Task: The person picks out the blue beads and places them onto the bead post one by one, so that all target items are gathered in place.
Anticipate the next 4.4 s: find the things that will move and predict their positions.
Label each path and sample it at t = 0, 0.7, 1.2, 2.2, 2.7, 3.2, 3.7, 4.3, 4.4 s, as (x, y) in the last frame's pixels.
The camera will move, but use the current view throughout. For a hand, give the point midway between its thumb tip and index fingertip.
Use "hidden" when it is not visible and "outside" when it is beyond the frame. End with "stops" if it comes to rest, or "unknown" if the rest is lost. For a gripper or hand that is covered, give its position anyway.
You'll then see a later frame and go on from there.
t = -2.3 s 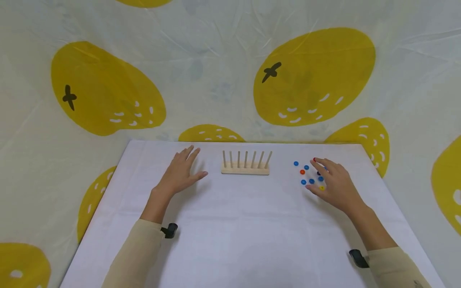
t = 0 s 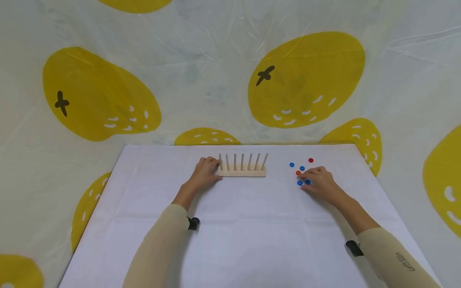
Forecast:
blue bead: (300, 183) (300, 183) (299, 183) (288, 168) (274, 157) (253, 149) (235, 149) (222, 152) (221, 152)
right hand: (306, 183) (306, 184) (306, 185) (293, 170) (280, 158) (258, 151) (239, 152) (226, 154) (225, 154)

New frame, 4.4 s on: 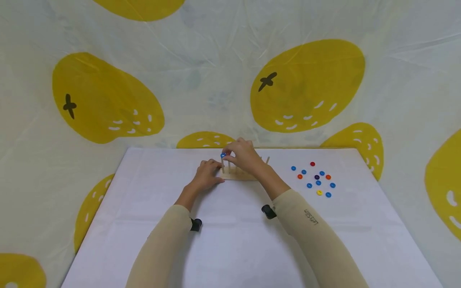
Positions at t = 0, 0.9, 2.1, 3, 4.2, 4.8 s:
blue bead: (223, 155) (222, 159) (223, 171) stops
right hand: (227, 157) (226, 160) (228, 157) (266, 164) (311, 187) (314, 187)

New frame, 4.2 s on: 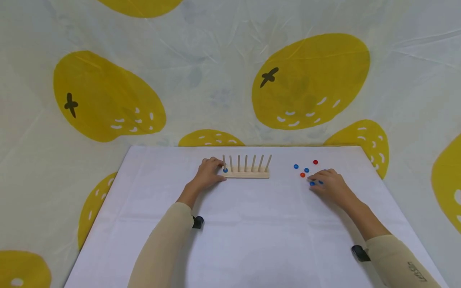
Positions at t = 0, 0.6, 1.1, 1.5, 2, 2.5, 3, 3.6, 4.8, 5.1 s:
blue bead: (312, 184) (312, 184) (312, 184) (311, 180) (298, 171) (281, 158) (262, 149) (243, 150) (224, 154) (223, 156)
right hand: (315, 185) (318, 186) (318, 186) (316, 182) (304, 173) (287, 160) (267, 151) (247, 153) (228, 156) (227, 158)

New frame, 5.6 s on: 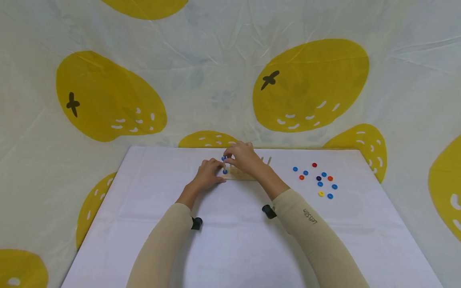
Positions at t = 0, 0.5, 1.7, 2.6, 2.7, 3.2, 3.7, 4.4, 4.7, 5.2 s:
blue bead: (224, 158) (224, 159) (225, 170) stops
blue bead: (330, 196) (330, 196) (330, 196) (330, 196) (330, 196) (330, 196) (330, 196) (331, 196) (331, 196) (323, 186)
right hand: (228, 160) (229, 161) (249, 156) (307, 168) (312, 171) (330, 186) (333, 196) (335, 200) (334, 200) (327, 189)

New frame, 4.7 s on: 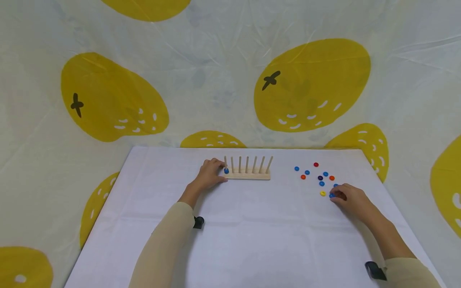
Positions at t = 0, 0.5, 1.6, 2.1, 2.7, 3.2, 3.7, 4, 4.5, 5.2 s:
blue bead: (332, 195) (324, 185) (277, 154) (254, 150) (232, 153) (226, 155) (225, 157) (225, 157) (225, 158) (226, 169)
right hand: (336, 199) (329, 189) (281, 156) (258, 153) (237, 154) (230, 156) stops

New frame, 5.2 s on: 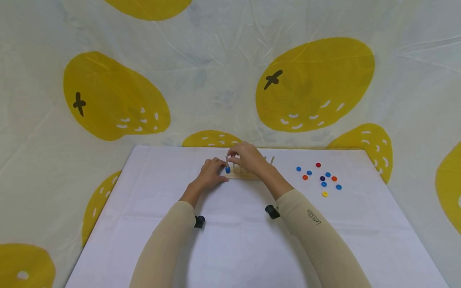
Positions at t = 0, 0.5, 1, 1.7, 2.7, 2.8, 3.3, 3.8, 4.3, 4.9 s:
blue bead: (339, 187) (339, 187) (339, 187) hidden (339, 187) (339, 188) (339, 187) (329, 177) (309, 166) (275, 156)
right hand: (232, 159) (243, 154) (276, 158) (329, 177) (344, 191) (344, 191) (344, 190) (334, 181) (314, 168) (281, 157)

